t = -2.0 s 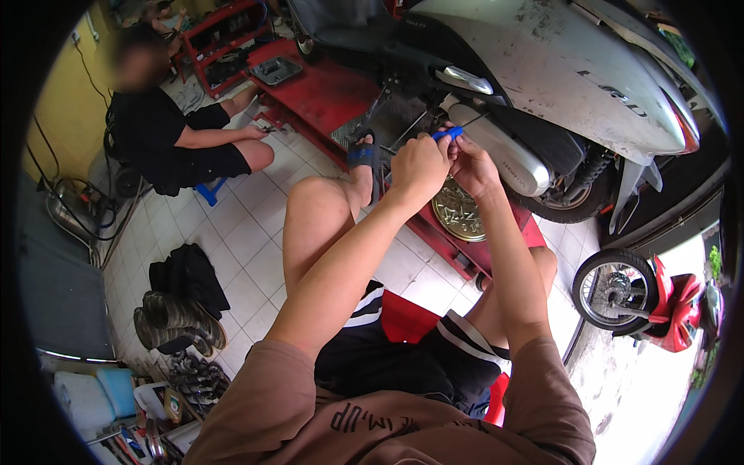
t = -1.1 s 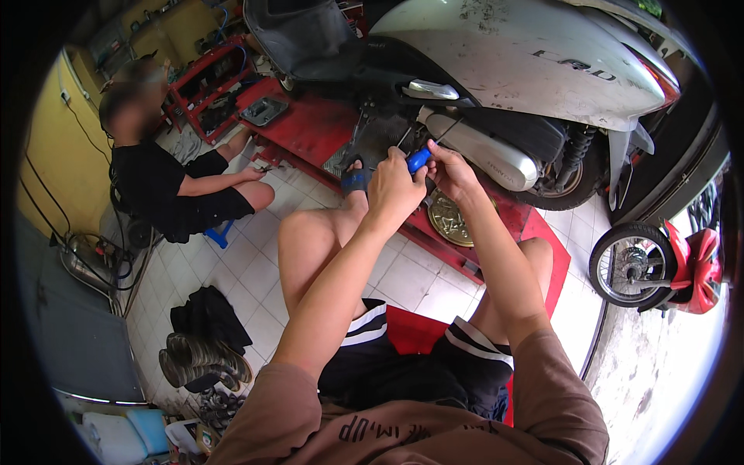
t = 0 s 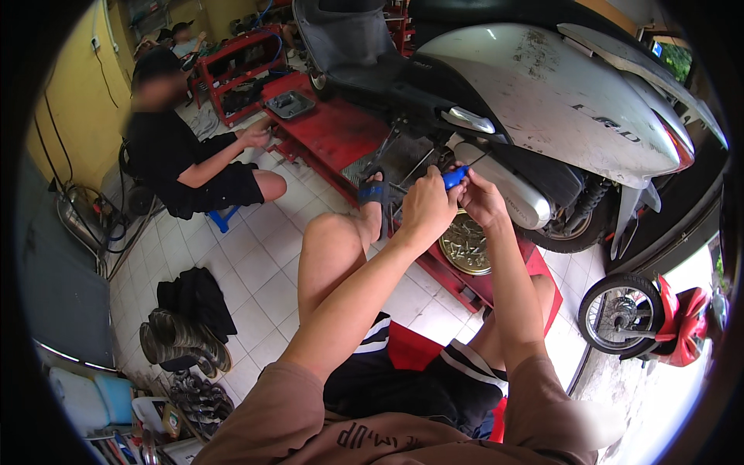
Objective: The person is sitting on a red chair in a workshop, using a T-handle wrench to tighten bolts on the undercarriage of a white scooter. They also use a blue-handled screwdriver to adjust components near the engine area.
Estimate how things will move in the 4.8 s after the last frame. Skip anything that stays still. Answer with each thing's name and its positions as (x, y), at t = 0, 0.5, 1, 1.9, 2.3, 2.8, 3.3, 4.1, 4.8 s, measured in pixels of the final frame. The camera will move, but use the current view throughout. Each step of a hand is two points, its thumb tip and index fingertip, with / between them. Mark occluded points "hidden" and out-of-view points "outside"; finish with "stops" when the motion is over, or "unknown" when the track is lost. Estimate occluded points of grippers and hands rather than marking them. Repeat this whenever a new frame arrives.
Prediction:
blue-handled screwdriver: (459, 173) (459, 177) (464, 173) (463, 172) (467, 168) (461, 173) (464, 174) (466, 175) (470, 189)
left hand: (456, 189)/(440, 179) (454, 191)/(440, 174) (460, 187)/(444, 173) (463, 181)/(444, 190) (466, 170)/(451, 194) (464, 181)/(444, 189) (462, 172)/(445, 175) (470, 183)/(452, 196) (467, 217)/(458, 212)
right hand: (470, 164)/(461, 166) (470, 168)/(459, 168) (474, 162)/(470, 173) (470, 170)/(460, 171) (476, 174)/(465, 172) (468, 167)/(460, 169) (470, 167)/(461, 167) (479, 160)/(470, 167) (468, 185)/(465, 190)

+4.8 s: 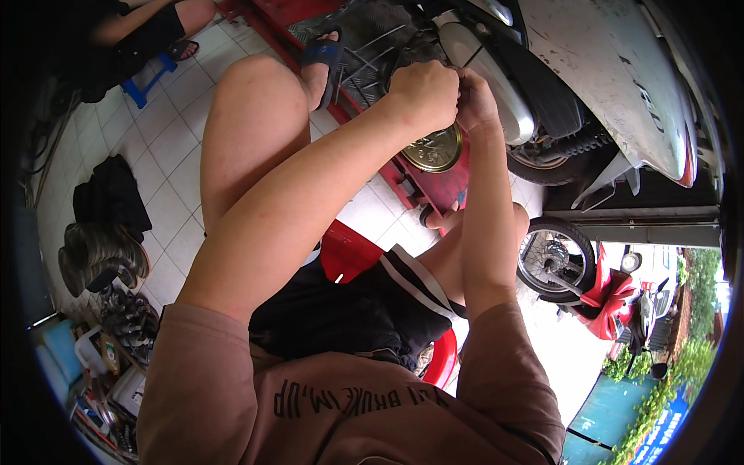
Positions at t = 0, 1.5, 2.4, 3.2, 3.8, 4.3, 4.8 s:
blue-handled screwdriver: (459, 73) (467, 86) (464, 58) (442, 102) (422, 121) (468, 135) (477, 142)
left hand: (449, 104)/(438, 95) (458, 113)/(447, 106) (455, 51)/(443, 51) (432, 113)/(422, 107) (418, 117)/(399, 114) (448, 172)/(466, 131) (444, 170)/(448, 166)
right hand: (455, 68)/(449, 73) (462, 76)/(456, 81) (490, 53)/(494, 46) (457, 103)/(454, 94) (418, 142)/(407, 145) (483, 115)/(471, 122) (489, 126)/(484, 128)

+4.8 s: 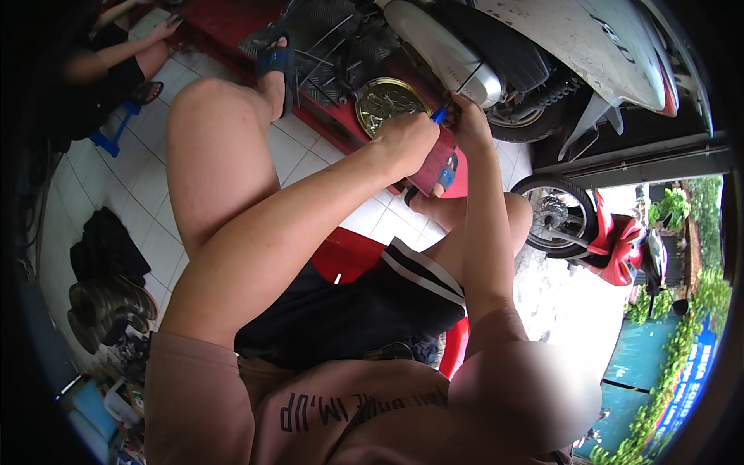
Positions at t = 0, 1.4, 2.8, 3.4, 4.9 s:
blue-handled screwdriver: (443, 112) (451, 108) (462, 85) (453, 84) (442, 87)
left hand: (414, 147)/(418, 142) (427, 158)/(427, 154) (456, 101)/(450, 115) (443, 89)/(440, 112) (436, 98)/(425, 92)
right hand: (453, 93)/(448, 96) (464, 87)/(457, 88) (474, 85)/(457, 73) (458, 85)/(444, 81) (449, 82)/(438, 83)

